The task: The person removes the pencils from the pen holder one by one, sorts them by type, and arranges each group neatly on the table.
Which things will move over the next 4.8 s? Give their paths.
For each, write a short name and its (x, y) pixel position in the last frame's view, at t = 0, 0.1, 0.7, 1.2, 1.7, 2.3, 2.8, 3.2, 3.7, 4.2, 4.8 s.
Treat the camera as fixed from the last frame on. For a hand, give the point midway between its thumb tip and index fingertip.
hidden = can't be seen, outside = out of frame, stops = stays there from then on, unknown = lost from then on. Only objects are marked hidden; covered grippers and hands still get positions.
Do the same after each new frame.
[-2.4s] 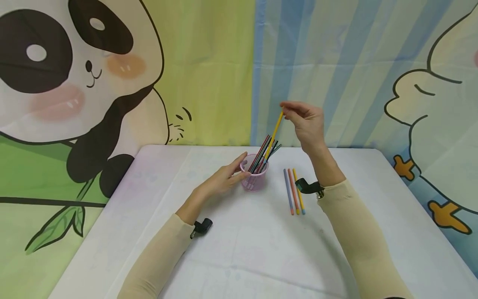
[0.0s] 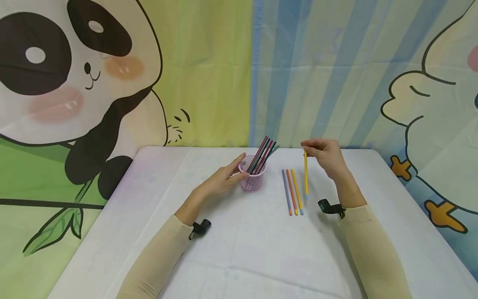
yellow pencil with blue end: (306, 176) (307, 178) (309, 183) (306, 189) (304, 191) (303, 193) (300, 200) (300, 200) hidden hidden hidden
right hand: (303, 145) (303, 148) (302, 157) (299, 163) (297, 167) (296, 169) (285, 162) (267, 169) (262, 171) stops

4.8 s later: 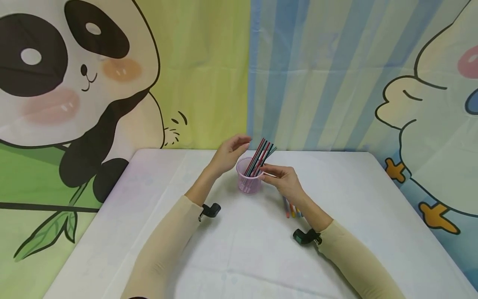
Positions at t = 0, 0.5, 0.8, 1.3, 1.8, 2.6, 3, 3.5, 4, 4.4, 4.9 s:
red striped pencil: hidden (255, 158) (254, 157) (252, 157) (247, 156) (235, 136) (216, 140) (221, 162) (224, 173) (225, 180) (225, 184)
left hand: (249, 143) (259, 149) (258, 150) (254, 151) (248, 148) (234, 125) (214, 127) (220, 148) (225, 158) (228, 165) (227, 169)

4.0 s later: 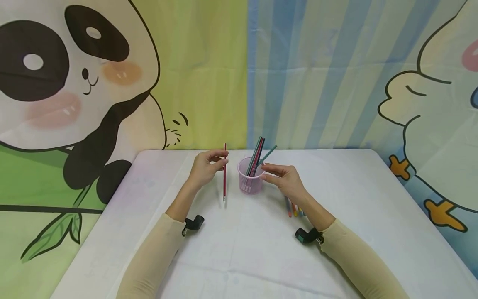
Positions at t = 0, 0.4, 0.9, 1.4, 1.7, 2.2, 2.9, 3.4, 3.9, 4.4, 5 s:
red striped pencil: (225, 173) (226, 180) (226, 184) (225, 188) stops
left hand: (226, 158) (229, 165) (228, 169) (228, 174) (228, 178) (229, 179) (234, 156) (250, 149) (255, 151) (253, 152) (249, 146)

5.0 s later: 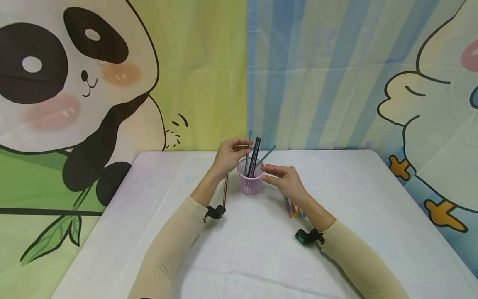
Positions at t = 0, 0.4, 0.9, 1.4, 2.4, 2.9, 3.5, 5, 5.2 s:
teal striped pencil: (248, 154) (242, 147) (236, 140) (222, 147) (214, 175) (216, 185) (217, 190) (219, 200) (219, 200)
left hand: (249, 147) (243, 136) (233, 129) (220, 135) (215, 162) (219, 173) (220, 178) (222, 167) (227, 158)

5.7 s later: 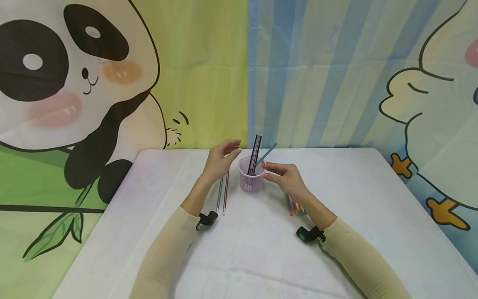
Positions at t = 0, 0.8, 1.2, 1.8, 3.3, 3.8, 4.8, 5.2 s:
dark blue striped pencil: (252, 154) (252, 154) (252, 154) (253, 154) (249, 149) (234, 142) (216, 155) (215, 161)
left hand: (238, 146) (253, 146) (253, 149) (254, 151) (246, 137) (232, 131) (215, 142) (214, 149)

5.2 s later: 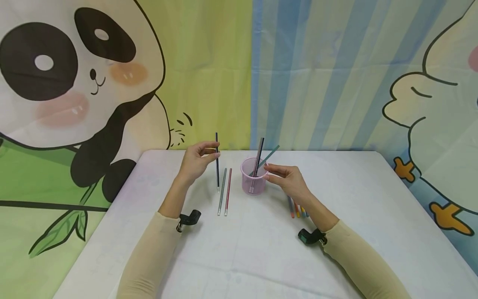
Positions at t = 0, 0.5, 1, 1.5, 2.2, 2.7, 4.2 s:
dark blue striped pencil: (217, 162) (217, 175) (216, 182) (215, 186) (217, 189) stops
left hand: (217, 150) (219, 162) (218, 170) (218, 175) (220, 179) (220, 180) (233, 156)

